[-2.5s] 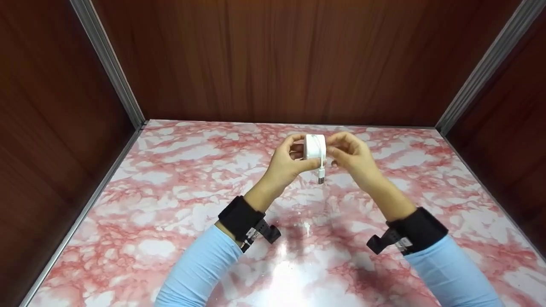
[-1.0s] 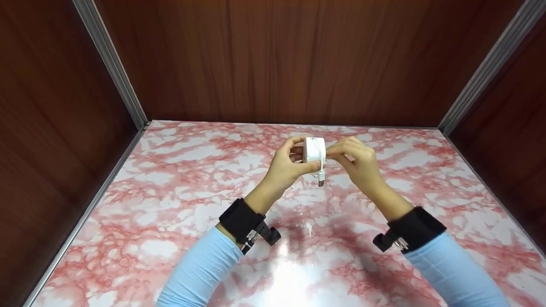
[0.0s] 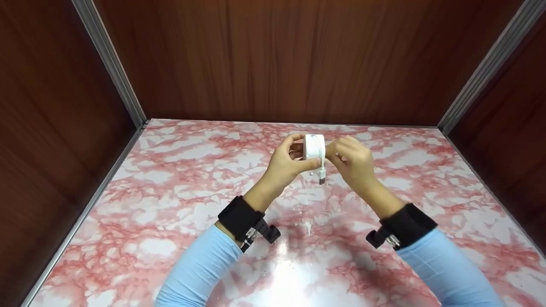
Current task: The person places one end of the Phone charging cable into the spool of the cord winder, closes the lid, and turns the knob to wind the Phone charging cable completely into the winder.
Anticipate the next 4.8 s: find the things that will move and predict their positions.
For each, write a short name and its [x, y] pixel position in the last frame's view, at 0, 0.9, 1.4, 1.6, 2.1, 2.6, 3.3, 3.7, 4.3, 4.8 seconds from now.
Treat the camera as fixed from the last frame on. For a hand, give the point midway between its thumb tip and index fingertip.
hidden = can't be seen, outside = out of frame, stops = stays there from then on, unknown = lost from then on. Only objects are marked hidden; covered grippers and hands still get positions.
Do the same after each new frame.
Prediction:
white phone charging cable: [322, 166] [320, 166] [329, 151] [328, 151] [325, 150] [327, 150] [327, 150] [331, 150] [304, 183] [303, 180]

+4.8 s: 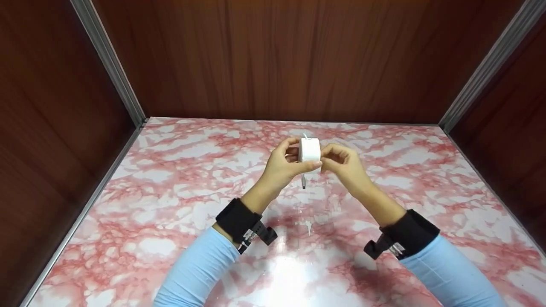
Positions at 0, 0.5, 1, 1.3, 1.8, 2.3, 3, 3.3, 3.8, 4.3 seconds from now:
white phone charging cable: [304, 179] [304, 181] [306, 177] [308, 134] [305, 179] [309, 178] [306, 179] [307, 177] [309, 132] [308, 132]

